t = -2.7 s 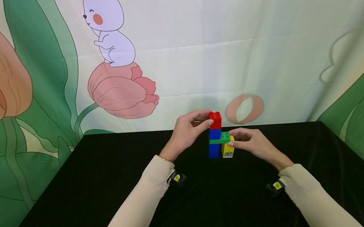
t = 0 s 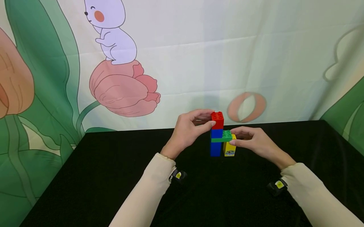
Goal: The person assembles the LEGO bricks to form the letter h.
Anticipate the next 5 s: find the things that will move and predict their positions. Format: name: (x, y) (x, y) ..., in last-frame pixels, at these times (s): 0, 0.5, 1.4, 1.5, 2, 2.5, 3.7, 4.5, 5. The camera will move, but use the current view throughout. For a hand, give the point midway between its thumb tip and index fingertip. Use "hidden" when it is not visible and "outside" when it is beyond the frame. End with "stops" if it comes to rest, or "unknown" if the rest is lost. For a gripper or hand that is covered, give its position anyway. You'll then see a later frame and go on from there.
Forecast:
red LEGO brick: (218, 120) (218, 121) (217, 121) (217, 120) (217, 120) (217, 120) (213, 111) (210, 114) (210, 116)
left hand: (212, 117) (212, 117) (211, 117) (210, 117) (208, 130) (210, 136) (207, 132) (206, 133) (205, 135)

